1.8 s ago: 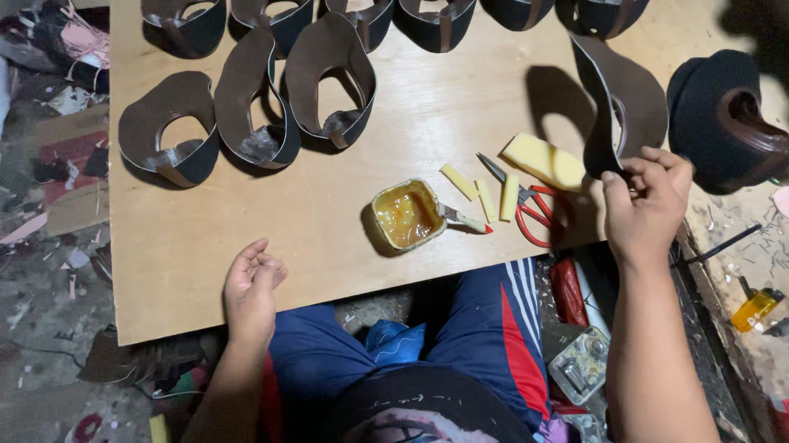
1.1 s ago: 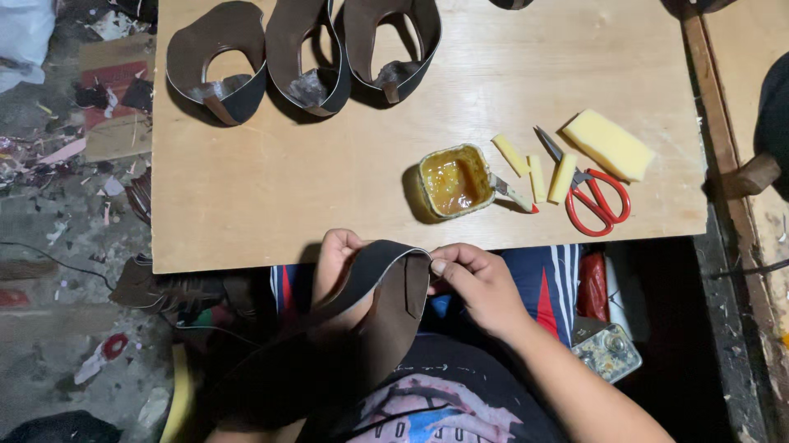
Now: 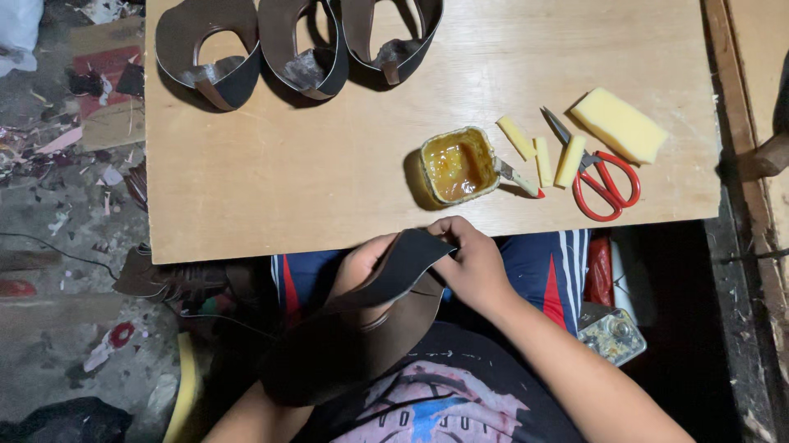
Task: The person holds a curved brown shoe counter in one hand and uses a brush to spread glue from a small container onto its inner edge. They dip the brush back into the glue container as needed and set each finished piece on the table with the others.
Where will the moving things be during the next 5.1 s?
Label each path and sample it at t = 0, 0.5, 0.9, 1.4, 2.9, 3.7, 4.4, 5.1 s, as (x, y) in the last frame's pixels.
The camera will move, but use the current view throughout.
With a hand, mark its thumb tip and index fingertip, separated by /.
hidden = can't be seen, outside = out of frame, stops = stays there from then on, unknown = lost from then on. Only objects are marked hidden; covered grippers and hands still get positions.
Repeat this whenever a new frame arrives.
brown and black shoe upper: (360, 317) (315, 266) (326, 264) (335, 262) (324, 254) (325, 244) (323, 266) (337, 292)
glue brush with red-tipped handle: (520, 180) (516, 176) (535, 155) (488, 161) (428, 212) (405, 224) (417, 246) (423, 237)
left hand: (405, 263)/(409, 237) (371, 241)/(384, 214) (369, 236)/(378, 205) (367, 242)/(382, 210) (376, 264)/(402, 207) (370, 264)/(410, 225) (373, 260)/(386, 199) (365, 263)/(376, 226)
right hand: (425, 250)/(435, 235) (535, 164)/(514, 195) (529, 161)/(523, 148) (474, 169)/(485, 171) (440, 213)/(438, 206) (409, 250)/(411, 231) (425, 262)/(424, 247) (432, 253)/(429, 237)

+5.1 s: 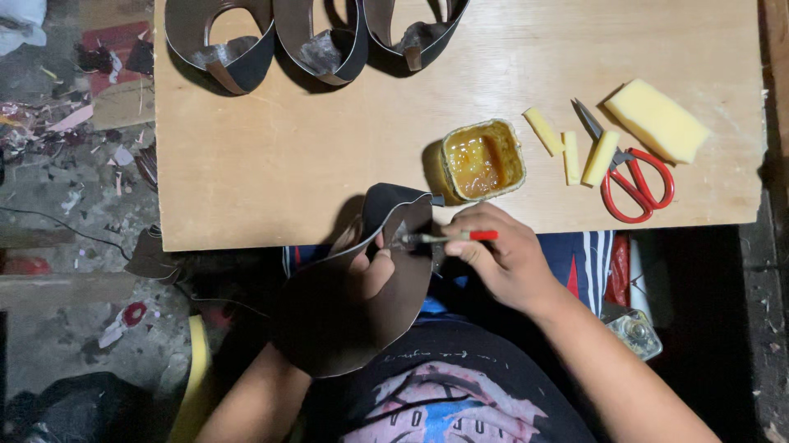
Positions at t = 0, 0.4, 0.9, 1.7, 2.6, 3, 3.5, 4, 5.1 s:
brown and black shoe upper: (351, 285) (345, 264) (346, 271) (354, 274) (349, 274) (360, 277) (350, 273) (345, 272) (336, 275)
glue brush with red-tipped handle: (446, 237) (414, 228) (409, 231) (416, 227) (426, 237) (432, 234) (427, 231) (433, 254) (508, 172)
left hand: (381, 257)/(393, 219) (373, 236)/(358, 187) (366, 241)/(356, 198) (376, 249)/(384, 225) (372, 265)/(388, 250) (385, 249)/(390, 237) (379, 250)/(381, 242) (365, 245)/(397, 203) (374, 244)/(405, 198)
right hand: (450, 249)/(448, 232) (407, 241)/(407, 222) (408, 243)/(405, 226) (410, 232)/(410, 221) (436, 234)/(429, 232) (429, 233)/(427, 232) (431, 241)/(429, 229) (433, 262)/(427, 257) (495, 178)/(507, 166)

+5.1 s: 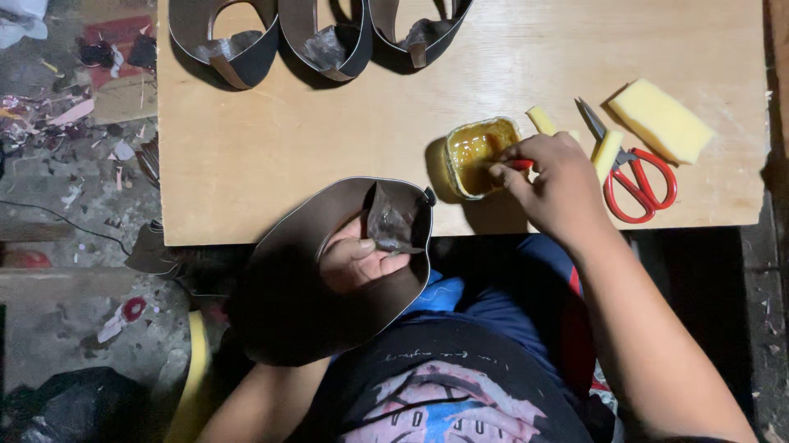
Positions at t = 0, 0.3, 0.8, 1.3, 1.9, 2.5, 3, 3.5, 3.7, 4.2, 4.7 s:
brown and black shoe upper: (330, 271) (325, 269) (347, 284) (354, 302) (346, 283) (370, 295) (361, 241) (356, 232) (353, 234) (356, 231) (348, 221)
glue brush with red-tipped handle: (509, 166) (548, 177) (447, 235) (461, 253) (486, 253) (455, 266) (499, 163) (554, 185) (456, 225) (406, 209) (420, 219)
left hand: (370, 239)/(403, 192) (356, 244)/(391, 203) (385, 251)/(436, 204) (413, 278)/(422, 229) (373, 253)/(435, 203) (396, 254)/(410, 210) (395, 218)/(406, 183) (388, 207)/(400, 184) (386, 198)/(402, 175) (375, 211)/(402, 181) (384, 227)/(395, 200)
right hand: (496, 173)/(508, 161) (541, 182)/(553, 173) (455, 254)/(457, 233) (466, 269)/(467, 251) (485, 254)/(496, 242) (457, 280)/(461, 266) (487, 168)/(500, 156) (546, 192)/(554, 179) (457, 242)/(458, 224) (410, 230)/(414, 212) (417, 229)/(424, 216)

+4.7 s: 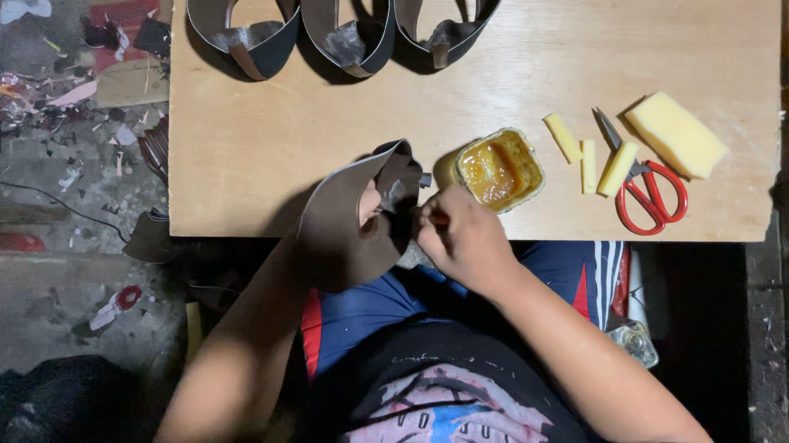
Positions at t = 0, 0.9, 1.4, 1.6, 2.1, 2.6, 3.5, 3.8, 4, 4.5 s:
brown and black shoe upper: (357, 218) (366, 209) (343, 189) (336, 181) (342, 182) (349, 193) (369, 192) (375, 195) (381, 195) (377, 209)
glue brush with red-tipped handle: (429, 219) (459, 224) (560, 167) (482, 227) (411, 198) (415, 207) (413, 207) (416, 202) (423, 204) (418, 200)
left hand: (392, 226)/(406, 199) (376, 218)/(387, 186) (370, 220)/(379, 188) (370, 222)/(375, 192) (374, 225)/(371, 202) (383, 231)/(368, 216) (387, 196)/(383, 199) (391, 196)/(387, 201) (396, 198)/(389, 201) (393, 214)/(389, 210)
right hand: (425, 230)/(433, 216) (458, 225)/(465, 217) (551, 167)/(562, 161) (483, 235)/(486, 221) (423, 232)/(411, 210) (416, 233)/(417, 218) (425, 235)/(422, 220) (425, 236)/(424, 216) (430, 243)/(434, 221) (432, 237)/(431, 220)

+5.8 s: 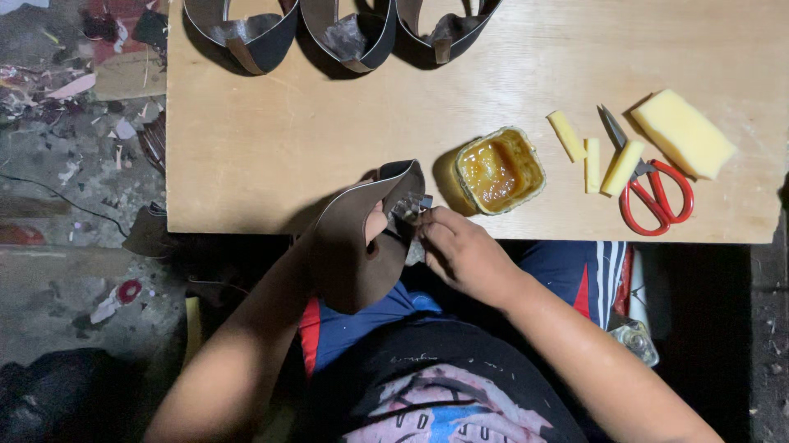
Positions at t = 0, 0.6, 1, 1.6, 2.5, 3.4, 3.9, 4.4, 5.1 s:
brown and black shoe upper: (364, 236) (381, 250) (389, 250) (382, 244) (335, 212) (318, 234) (325, 265) (364, 314) outside
glue brush with red-tipped handle: (415, 218) (430, 225) (455, 240) (437, 231) (462, 217) (491, 232) (454, 247) (520, 256) outside
left hand: (392, 236)/(413, 210) (388, 231)/(415, 193) (391, 233)/(420, 188) (394, 233)/(405, 215) (384, 253)/(384, 232) (347, 237)/(399, 198) (370, 261)/(416, 199) (397, 293)/(394, 282) (332, 243)/(314, 205)
right hand: (426, 257)/(417, 232) (447, 255)/(446, 239) (449, 252)/(453, 237) (439, 235)/(445, 233) (463, 226)/(474, 215) (493, 251)/(504, 227) (471, 254)/(470, 239) (489, 260)/(485, 213) outside

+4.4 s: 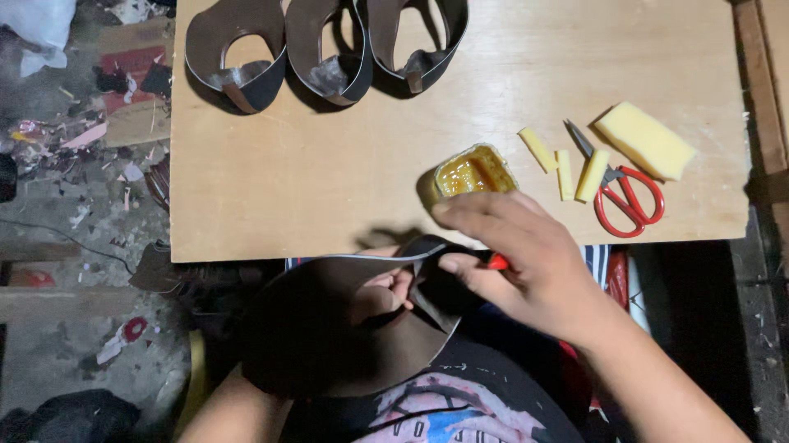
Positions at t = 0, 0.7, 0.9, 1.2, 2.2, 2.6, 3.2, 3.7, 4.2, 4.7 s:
brown and black shoe upper: (351, 320) outside outside (530, 9) stops
glue brush with red-tipped handle: (491, 261) (638, 20) (610, 12) (616, 39) outside (776, 302) (590, 214) (492, 242) (492, 232) (559, 195)
brown and black shoe upper: hidden outside outside outside outside (610, 259) (320, 321) (341, 337) (350, 307) (328, 306)
left hand: (389, 307)/(388, 298) (330, 266)/(311, 231) (339, 275)/(318, 236) (336, 264)/(317, 237) (290, 231)/(297, 236) (375, 241)/(385, 222) (383, 233)/(401, 225) (412, 249)/(404, 250) (428, 266)/(445, 255) (371, 256)/(371, 233)
right hand: (464, 266)/(456, 224) (609, 20)/(613, 11) (580, 20)/(581, 10) (592, 46)/(603, 29) outside (743, 330)/(710, 275) (586, 191)/(555, 176) (456, 254)/(446, 250) (462, 240)/(459, 247) (575, 169)/(548, 161)

